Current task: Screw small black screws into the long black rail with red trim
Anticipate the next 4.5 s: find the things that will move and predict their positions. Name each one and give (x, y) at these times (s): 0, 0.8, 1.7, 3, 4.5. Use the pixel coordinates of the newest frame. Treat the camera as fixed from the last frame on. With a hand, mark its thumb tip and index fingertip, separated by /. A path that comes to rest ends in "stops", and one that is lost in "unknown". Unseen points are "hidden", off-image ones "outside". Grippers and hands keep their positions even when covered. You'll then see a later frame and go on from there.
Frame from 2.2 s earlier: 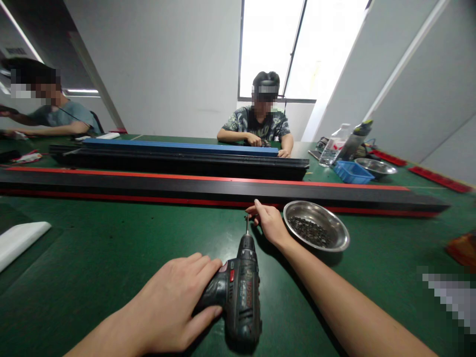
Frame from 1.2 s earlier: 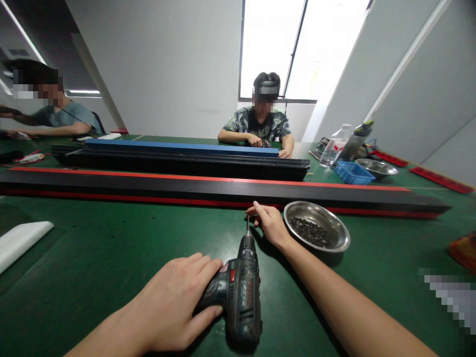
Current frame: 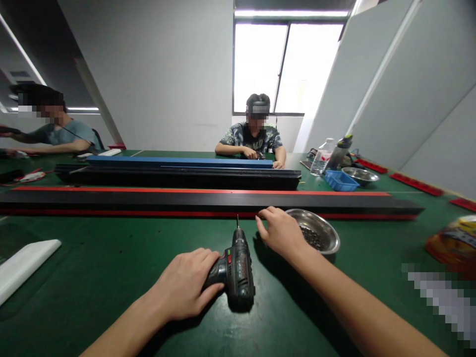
black cordless drill: (237, 270) (237, 279) (237, 282) (239, 286) (235, 270)
small black screw: hidden hidden (271, 212) (244, 219) (241, 217)
left hand: (219, 285)/(221, 266) (218, 296)/(222, 271) (214, 298)/(222, 272) (217, 299)/(224, 276) (217, 280)/(220, 260)
right hand: (258, 218)/(258, 220) (296, 228)/(294, 230) (271, 212)/(267, 217) (246, 217)/(242, 224) (243, 216)/(239, 219)

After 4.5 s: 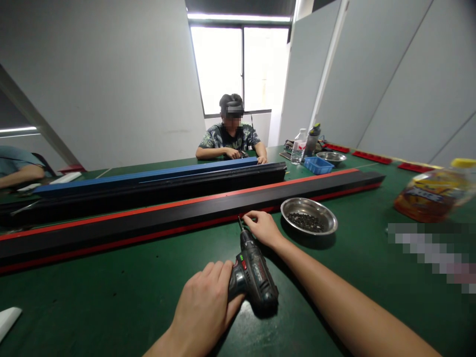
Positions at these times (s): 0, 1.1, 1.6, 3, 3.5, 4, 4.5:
black cordless drill: (251, 274) (252, 273) (257, 285) (256, 280) (252, 274) stops
left hand: (236, 290)/(234, 269) (236, 292)/(234, 269) (240, 303)/(239, 275) (238, 298)/(236, 271) (236, 291)/(235, 271) stops
right hand: (244, 217)/(240, 221) (286, 208)/(287, 208) (245, 213)/(244, 215) (245, 213)/(243, 219) (245, 213)/(242, 221) (288, 199)/(292, 208) (297, 226)/(300, 228)

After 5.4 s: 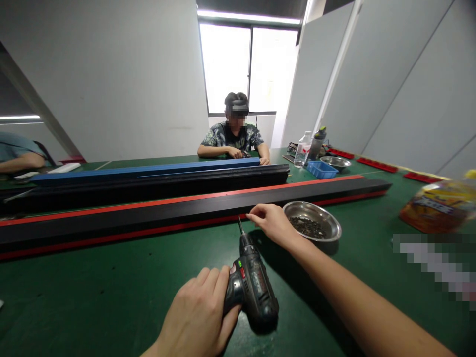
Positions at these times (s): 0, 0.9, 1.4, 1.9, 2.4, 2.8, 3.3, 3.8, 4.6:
black cordless drill: (250, 283) (255, 292) stops
left hand: (230, 301)/(231, 273) (232, 312)/(235, 280) (232, 311)/(234, 280) (232, 312)/(234, 282) (232, 312)/(234, 283) (233, 311)/(235, 282) (232, 311)/(235, 277) (232, 311)/(238, 274) (232, 311)/(231, 292)

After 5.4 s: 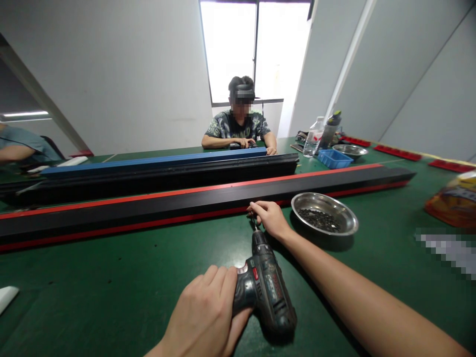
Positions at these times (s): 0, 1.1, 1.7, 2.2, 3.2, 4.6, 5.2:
black cordless drill: (264, 284) (258, 272) stops
left hand: (243, 302)/(238, 286) (236, 288)/(235, 264) (237, 289)/(236, 263) (232, 289)/(234, 263) (238, 288)/(234, 263) stops
right hand: (250, 203)/(248, 213) (253, 203)/(249, 213) (253, 203)/(249, 213) (252, 204)/(249, 214) (254, 211)/(250, 214) (305, 202)/(311, 210) (310, 221)/(311, 221)

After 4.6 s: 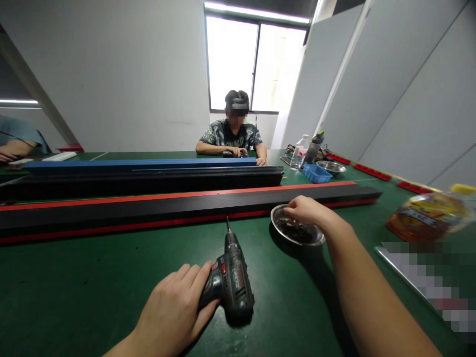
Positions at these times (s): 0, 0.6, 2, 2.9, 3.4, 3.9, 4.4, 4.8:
black cordless drill: (232, 279) (233, 277) (236, 291) (237, 290) (234, 279) (233, 281) stops
left hand: (210, 293)/(213, 268) (211, 294)/(213, 267) (214, 306)/(220, 280) (215, 307)/(219, 282) (213, 297)/(215, 273) (209, 293)/(213, 270) (209, 293)/(212, 271) (209, 294)/(211, 276)
right hand: (284, 214)/(288, 221) (288, 231)/(289, 231) (238, 214)/(235, 220) (241, 211)/(237, 221) (239, 215)/(236, 221) (238, 218)/(234, 223) (236, 219)/(234, 226) (261, 208)/(259, 217)

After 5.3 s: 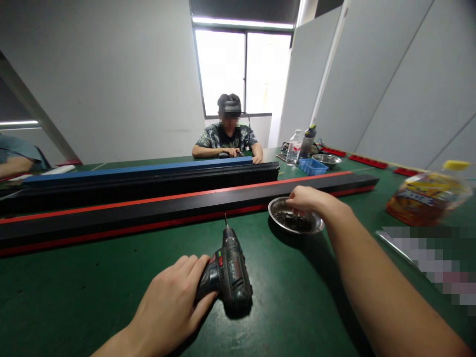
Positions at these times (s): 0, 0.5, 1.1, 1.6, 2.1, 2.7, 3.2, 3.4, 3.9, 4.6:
black cordless drill: (230, 272) (234, 279) (236, 281) (238, 289) stops
small black screw: hidden hidden (271, 196) (236, 207) (238, 216) stops
left hand: (208, 286)/(211, 265) (210, 295)/(215, 270) (212, 298)/(217, 276) (212, 306)/(220, 277) stops
right hand: (287, 208)/(292, 213) (293, 219)/(292, 219) (273, 197)/(271, 199) (236, 207)/(235, 210) (237, 211)/(236, 213) (238, 210)/(236, 212) (237, 213)/(233, 212) (236, 212)/(233, 216) (235, 213)/(233, 219) (236, 208)/(235, 220)

